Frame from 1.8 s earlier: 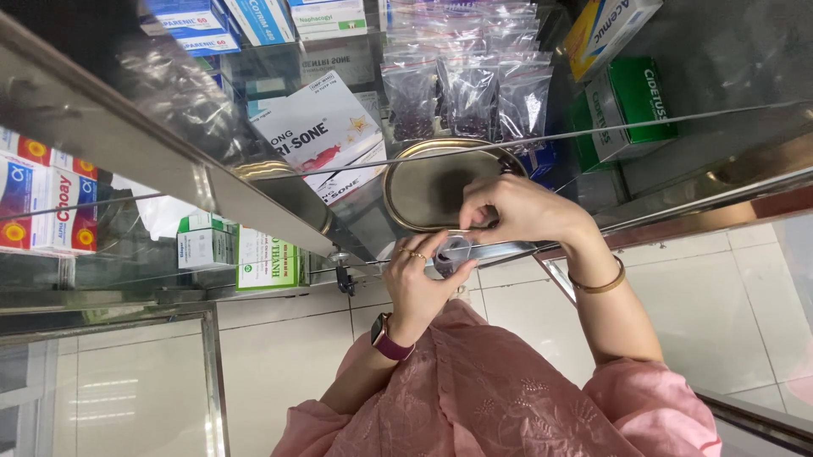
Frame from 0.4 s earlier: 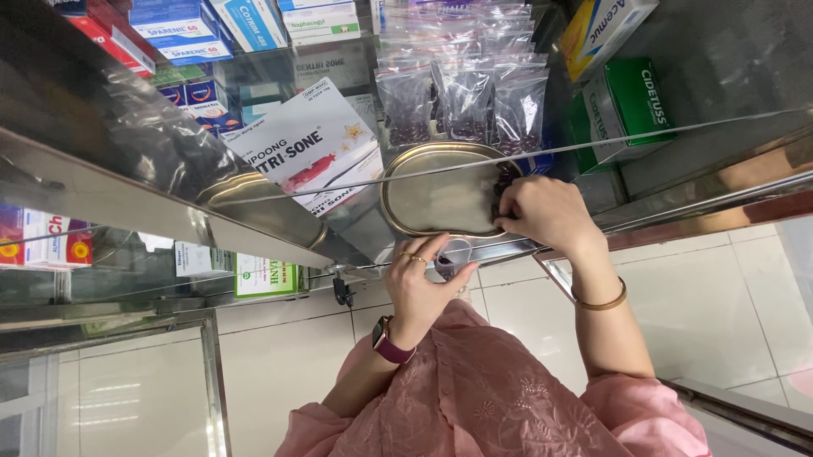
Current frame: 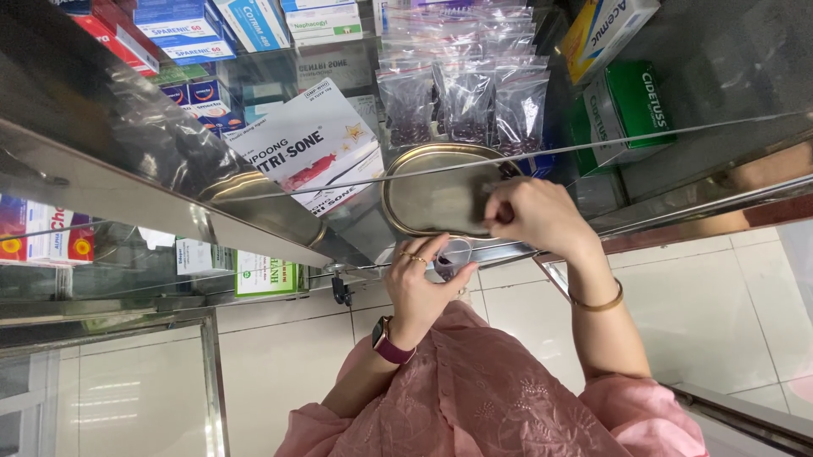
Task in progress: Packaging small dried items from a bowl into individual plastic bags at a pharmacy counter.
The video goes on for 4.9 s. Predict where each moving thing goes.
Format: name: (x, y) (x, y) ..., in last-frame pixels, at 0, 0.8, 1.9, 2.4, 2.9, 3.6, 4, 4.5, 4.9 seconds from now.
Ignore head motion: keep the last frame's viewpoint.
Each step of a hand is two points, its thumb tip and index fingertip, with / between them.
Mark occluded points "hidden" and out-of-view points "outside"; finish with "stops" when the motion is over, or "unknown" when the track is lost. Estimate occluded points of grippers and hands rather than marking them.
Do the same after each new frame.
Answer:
right hand: (492, 232)/(499, 226) (496, 216)/(503, 201) (478, 207)/(482, 204) (466, 220)/(472, 215) (466, 213)/(470, 201) (474, 171)/(469, 168) (479, 174)/(483, 170) (449, 242)/(447, 236) (470, 215)/(474, 209)

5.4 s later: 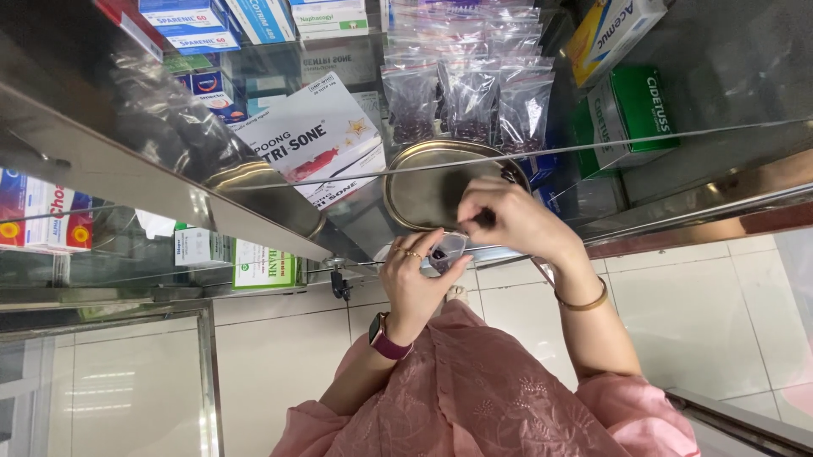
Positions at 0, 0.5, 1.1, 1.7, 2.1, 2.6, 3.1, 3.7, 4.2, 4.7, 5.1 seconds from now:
right hand: (466, 230)/(471, 225) (488, 225)/(489, 209) (504, 204)/(502, 197) (499, 221)/(508, 218) (506, 217)/(507, 197) (504, 213)/(512, 207) (522, 203)/(527, 184) (508, 205)/(514, 200) (518, 188)/(521, 177) (504, 182)/(512, 182) (483, 227)/(487, 226)

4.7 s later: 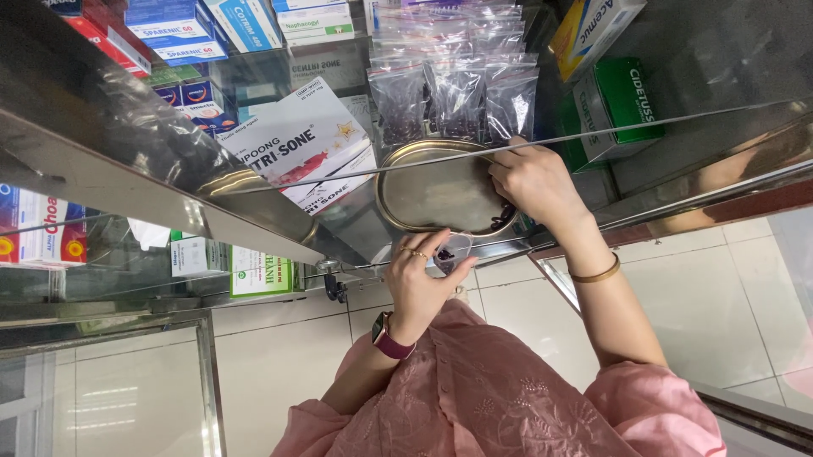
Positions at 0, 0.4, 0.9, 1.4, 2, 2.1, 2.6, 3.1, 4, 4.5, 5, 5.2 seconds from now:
right hand: (495, 179)/(503, 179) (475, 225)/(478, 224) (499, 175)/(508, 172) (508, 180)/(520, 179) (472, 230)/(473, 223) (495, 202)/(498, 196) (508, 195)/(519, 191) (486, 220)/(490, 214) (476, 234)/(481, 227) (506, 213)/(513, 209) (486, 222)/(490, 217) (483, 233)/(488, 230)

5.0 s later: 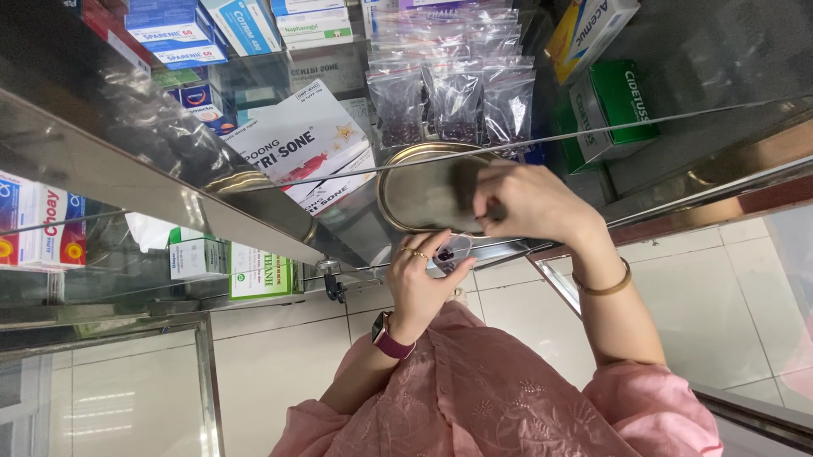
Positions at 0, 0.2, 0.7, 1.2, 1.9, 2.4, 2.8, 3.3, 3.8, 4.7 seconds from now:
small clear zip bag of dark pills: (452, 253) (452, 253) (452, 252) (452, 253) (452, 254) (458, 219) (489, 193) (494, 190) (514, 174) (517, 175)
left hand: (473, 259)/(451, 233) (473, 259)/(451, 232) (471, 259)/(450, 232) (473, 260)/(451, 234) (472, 260)/(450, 234) (489, 224)/(451, 197) (481, 222)/(449, 183) (465, 248)/(453, 241) (469, 251)/(461, 244) (462, 250)/(458, 242)
right hand: (486, 223)/(489, 217) (483, 233)/(488, 230) (502, 225)/(506, 219) (501, 225)/(501, 225) (479, 246)/(480, 236) (458, 259)/(462, 194) (486, 186)/(479, 174) (497, 182)/(498, 175) (531, 170)/(544, 148) (534, 171)/(545, 175)

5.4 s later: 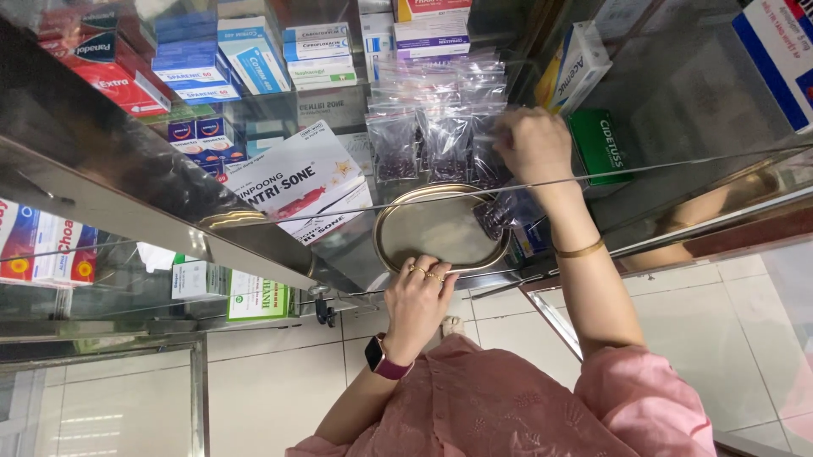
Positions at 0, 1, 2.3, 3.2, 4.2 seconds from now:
small clear zip bag of dark pills: (490, 146) (508, 216) hidden hidden hidden
small clear zip bag of dark pills: hidden (493, 143) (491, 204) hidden hidden
small clear zip bag of dark pills: (446, 146) (446, 146) (446, 146) (458, 161) (470, 207)
right hand: (499, 149)/(504, 134) (535, 213)/(567, 207) (518, 186)/(522, 182) (469, 163)/(465, 138) (452, 128)/(454, 119)

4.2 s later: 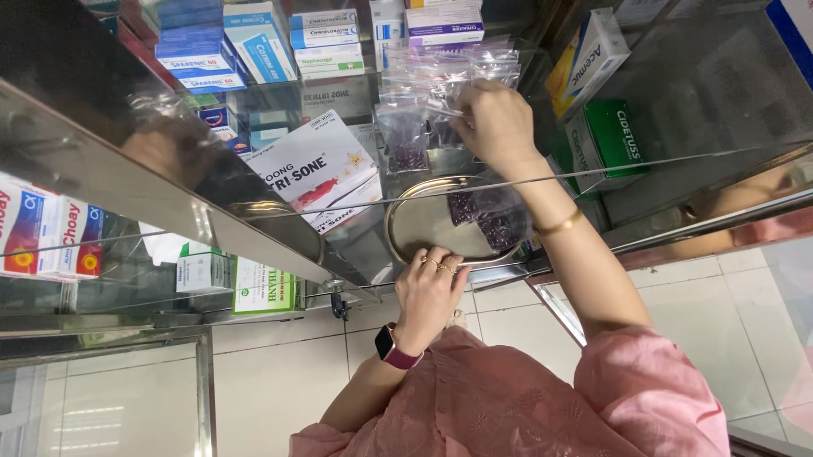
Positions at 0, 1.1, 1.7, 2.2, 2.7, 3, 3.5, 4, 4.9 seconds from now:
small clear zip bag of dark pills: (447, 121) (507, 212) hidden hidden hidden hidden hidden hidden hidden
small clear zip bag of dark pills: (405, 138) (405, 138) (405, 138) (404, 122) (446, 211) (473, 219) (449, 219) hidden hidden
small clear zip bag of dark pills: hidden (503, 97) (503, 97) (503, 97) (503, 97) (503, 97) (503, 97) (503, 97) (493, 82)
left hand: (465, 265)/(457, 259) (475, 267)/(471, 233) (480, 267)/(472, 246) (470, 258)/(458, 249) (466, 250)/(420, 209) (461, 245)/(452, 209) (445, 226)/(433, 199) (453, 216)/(441, 184) (487, 261)/(498, 227)
right hand: (463, 119)/(465, 110) (498, 232)/(498, 207) (439, 132)/(438, 86) (416, 115)/(419, 109) (457, 204)/(455, 179) (490, 217)/(504, 176) (464, 225)/(498, 173) (480, 194)/(482, 162) (495, 105)/(502, 42)

